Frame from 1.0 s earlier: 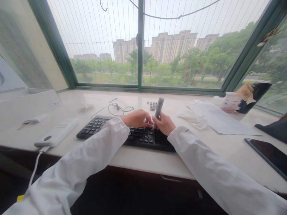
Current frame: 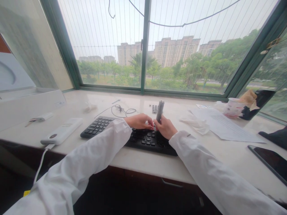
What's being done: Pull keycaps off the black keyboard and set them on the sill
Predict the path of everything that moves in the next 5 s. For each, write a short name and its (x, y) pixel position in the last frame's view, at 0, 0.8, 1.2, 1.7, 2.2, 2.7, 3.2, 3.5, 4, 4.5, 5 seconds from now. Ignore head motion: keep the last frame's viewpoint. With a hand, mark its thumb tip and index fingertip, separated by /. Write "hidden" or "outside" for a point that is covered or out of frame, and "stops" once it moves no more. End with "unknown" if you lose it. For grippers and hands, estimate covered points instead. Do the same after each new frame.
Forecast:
grey keycap puller tool: (159, 113) (157, 114) (156, 114) (157, 113) (155, 117) (162, 111) (161, 112) (160, 112) (173, 106) stops
small black keycap: hidden hidden hidden hidden hidden hidden (154, 119) (154, 118) (144, 114) hidden hidden
left hand: (153, 129)/(153, 129) (153, 129)/(154, 128) (153, 130)/(153, 128) (153, 130)/(153, 128) (153, 130)/(150, 127) (153, 130)/(152, 128) (152, 121)/(153, 120) (154, 120)/(155, 119) (145, 113)/(145, 113) (146, 107)/(146, 107) (150, 107)/(150, 106)

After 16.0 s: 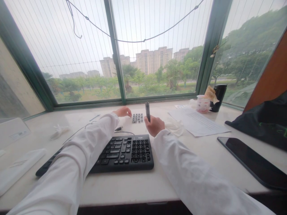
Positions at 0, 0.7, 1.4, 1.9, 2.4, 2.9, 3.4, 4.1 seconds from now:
grey keycap puller tool: (148, 113) (148, 113) (148, 112) (148, 112) (148, 112) (141, 120) (141, 121) (137, 126)
left hand: (131, 116)/(131, 116) (130, 114)/(130, 115) (132, 114)/(131, 114) (131, 110)/(131, 111) (133, 121)/(132, 122) (134, 132)/(133, 129) (135, 134)/(134, 132) (128, 147)/(129, 147)
right hand: (145, 116)/(146, 121) (145, 116)/(146, 121) (145, 116)/(146, 121) (146, 115)/(146, 121) (138, 116)/(140, 122) (135, 116)/(136, 127) (131, 125)/(136, 130) (131, 133)/(135, 141)

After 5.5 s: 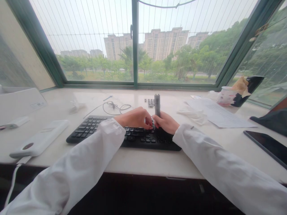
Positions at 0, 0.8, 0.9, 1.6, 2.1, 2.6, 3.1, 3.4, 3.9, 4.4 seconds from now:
grey keycap puller tool: (157, 108) (157, 110) (155, 109) (150, 114) (150, 114) (149, 116) (151, 114) (156, 109) (157, 109) (148, 115)
right hand: (153, 117)/(155, 123) (151, 117)/(153, 122) (150, 116)/(152, 122) (148, 119)/(147, 118) (148, 119)/(149, 119) (148, 121)/(150, 121) (148, 119)/(148, 121) (151, 115)/(154, 122) (153, 115)/(154, 121) (147, 121)/(148, 120)

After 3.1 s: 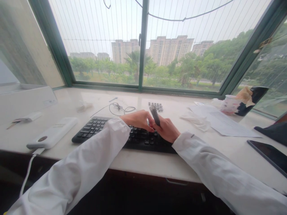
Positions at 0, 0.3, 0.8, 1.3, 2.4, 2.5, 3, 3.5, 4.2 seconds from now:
grey keycap puller tool: (156, 116) (160, 113) (161, 112) (153, 117) (160, 112) (160, 112) (153, 117) (153, 119) (160, 112)
right hand: (153, 122)/(152, 123) (155, 118)/(158, 125) (157, 118)/(158, 124) (151, 123)/(152, 123) (157, 118)/(156, 123) (157, 118)/(156, 122) (153, 122)/(153, 123) (153, 123)/(153, 122) (156, 117)/(156, 122)

